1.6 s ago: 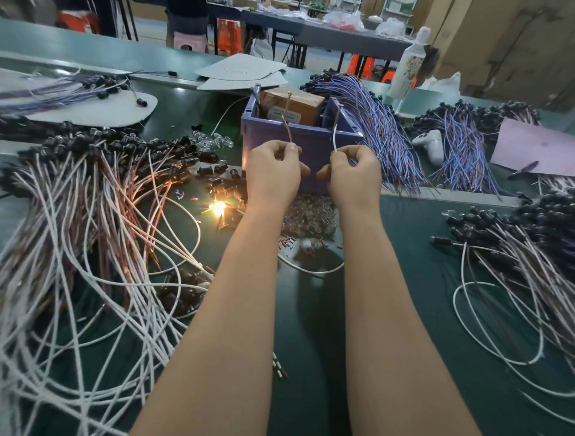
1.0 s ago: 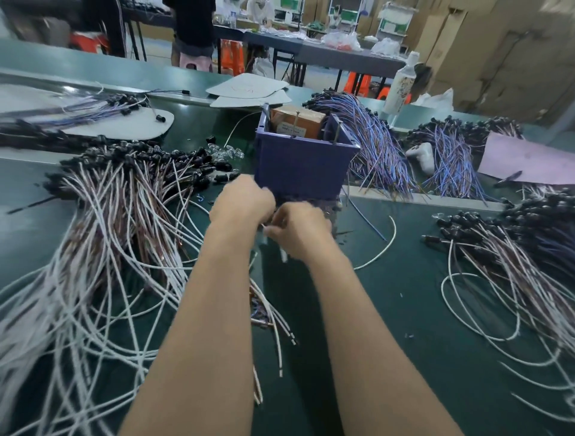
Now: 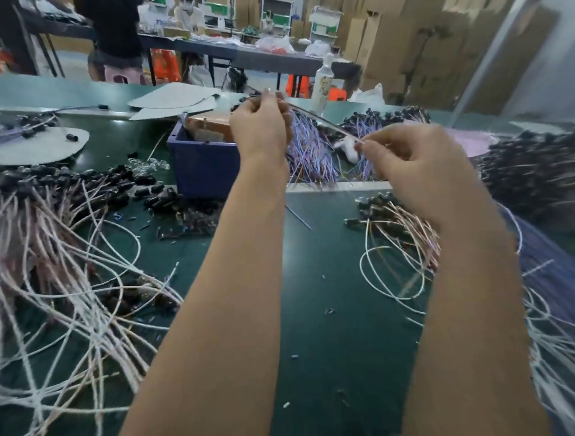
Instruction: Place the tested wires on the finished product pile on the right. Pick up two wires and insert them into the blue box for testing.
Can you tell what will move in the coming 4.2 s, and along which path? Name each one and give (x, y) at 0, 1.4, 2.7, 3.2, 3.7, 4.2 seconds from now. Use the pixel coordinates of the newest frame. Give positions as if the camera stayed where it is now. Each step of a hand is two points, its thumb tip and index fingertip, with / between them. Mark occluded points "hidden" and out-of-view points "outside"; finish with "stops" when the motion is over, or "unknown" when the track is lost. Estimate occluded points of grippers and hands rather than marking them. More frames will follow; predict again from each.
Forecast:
white and brown wire pair with bulb socket: hidden hidden (284, 183) (279, 190) (289, 176) (319, 174)
left hand: (272, 95)/(286, 101) (48, 162)/(51, 155) (262, 187)/(266, 193) (246, 186)/(251, 193) (245, 180)/(250, 187) (250, 182)/(253, 186)
right hand: (357, 138)/(349, 142) (91, 227)/(97, 223) (297, 171)/(286, 187) (296, 178)/(285, 189) (301, 174)/(302, 173) (272, 179)/(270, 188)

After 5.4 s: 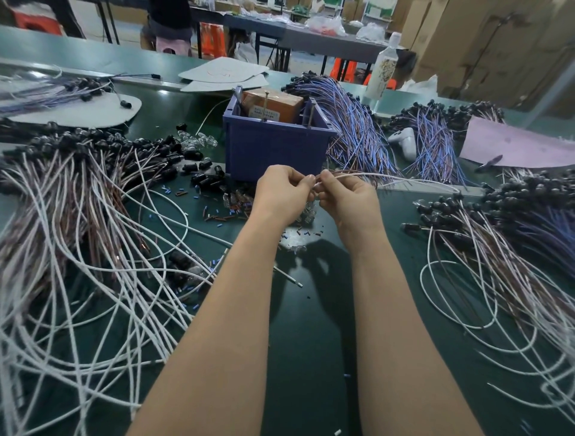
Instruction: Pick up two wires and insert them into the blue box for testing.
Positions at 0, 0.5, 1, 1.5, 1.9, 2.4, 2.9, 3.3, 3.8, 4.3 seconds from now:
white and brown wire pair with bulb socket: (386, 177) (389, 186) (388, 187) (392, 186) (381, 203) (363, 206) (315, 239) (321, 281) stops
left hand: (312, 174)/(314, 187) (299, 175)/(302, 173) (310, 177)/(311, 183) (287, 174)/(291, 186) (324, 170)/(331, 180) (282, 155)/(298, 160) (292, 159)/(304, 167) (302, 159)/(307, 167) (302, 165)/(304, 173) (298, 167)/(303, 177)
right hand: (321, 173)/(317, 181) (332, 168)/(330, 175) (324, 171)/(321, 179) (343, 169)/(339, 176) (324, 166)/(322, 170) (285, 173)/(280, 190) (305, 154)/(297, 143) (306, 155)/(304, 159) (310, 161)/(303, 168) (326, 159)/(314, 160)

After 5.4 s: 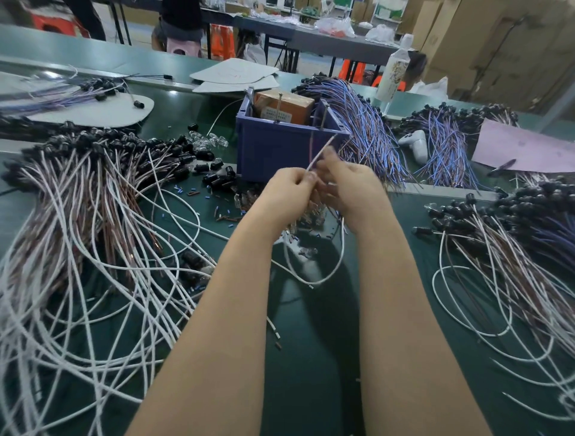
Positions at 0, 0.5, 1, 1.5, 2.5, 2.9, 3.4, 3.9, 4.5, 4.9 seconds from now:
white and brown wire pair with bulb socket: (328, 277) (285, 231) (327, 194) (298, 214) (296, 226) (296, 230) (298, 234) stops
left hand: (309, 174)/(322, 192) (233, 125)/(251, 120) (243, 132)/(253, 133) (284, 139)/(300, 159) (265, 157)/(277, 175) (266, 173)/(274, 183) (278, 175)/(284, 184) (281, 175)/(286, 189) (269, 183)/(278, 195) (273, 187)/(280, 199)
right hand: (322, 151)/(312, 173) (318, 170)/(312, 171) (293, 151)/(284, 166) (289, 159)/(287, 169) (341, 175)/(335, 168) (327, 173)/(318, 168) stops

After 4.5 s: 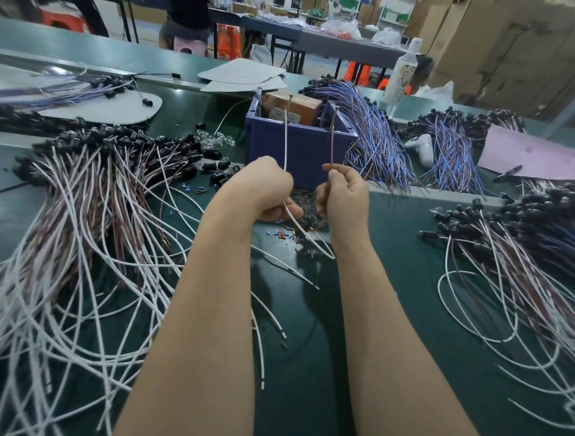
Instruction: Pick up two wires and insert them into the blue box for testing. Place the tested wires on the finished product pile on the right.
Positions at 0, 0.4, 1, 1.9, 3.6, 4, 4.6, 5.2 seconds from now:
white and brown wire pair with bulb socket: (305, 234) (306, 235) (304, 232) (305, 236) hidden (565, 251) hidden hidden

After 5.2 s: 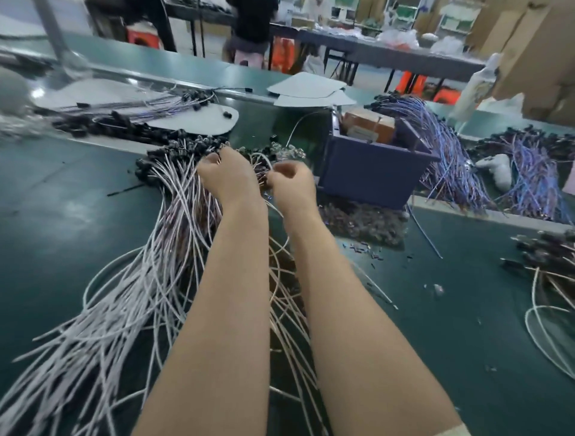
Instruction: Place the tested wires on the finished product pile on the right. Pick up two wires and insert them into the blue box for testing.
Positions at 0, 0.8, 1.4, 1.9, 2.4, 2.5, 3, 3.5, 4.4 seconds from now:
white and brown wire pair with bulb socket: hidden (400, 299) (495, 155) (515, 176) (550, 159) (548, 169) (571, 184) (553, 188) (388, 281)
left hand: (228, 156)/(229, 157) (502, 152)/(508, 154) (424, 168)/(428, 187) (419, 180)/(423, 192) (422, 191)/(428, 211) (424, 195)/(426, 216) (380, 198)/(380, 189) (422, 184)/(440, 191) (387, 170)/(392, 176)
right hand: (269, 177)/(267, 168) (442, 182)/(440, 181) (464, 185)/(448, 192) (461, 176)/(450, 181) (443, 182)/(439, 185) (437, 187)/(433, 197) (470, 182)/(467, 187) (432, 179)/(427, 186) (390, 179)/(385, 200)

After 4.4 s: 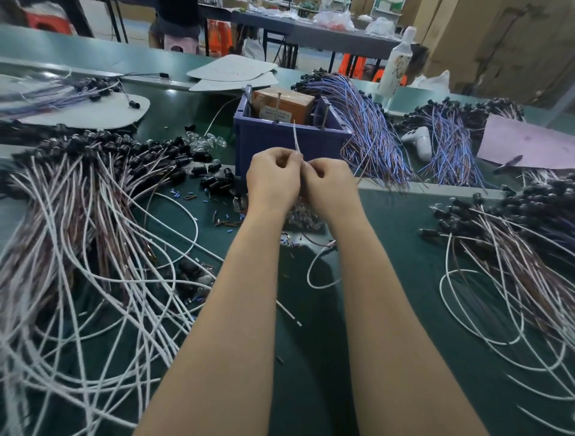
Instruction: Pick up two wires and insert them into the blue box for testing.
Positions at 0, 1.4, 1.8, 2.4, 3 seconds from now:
white and brown wire pair with bulb socket: (310, 270) (300, 220) (301, 228) (337, 250) (367, 273)
left hand: (296, 152)/(303, 158) (275, 128)/(287, 144) (275, 128)/(288, 144) (298, 146)/(309, 180) (401, 188)/(401, 214)
right hand: (300, 161)/(296, 185) (324, 158)/(322, 145) (329, 158)/(321, 143) (320, 192)/(306, 191) (426, 145)/(419, 147)

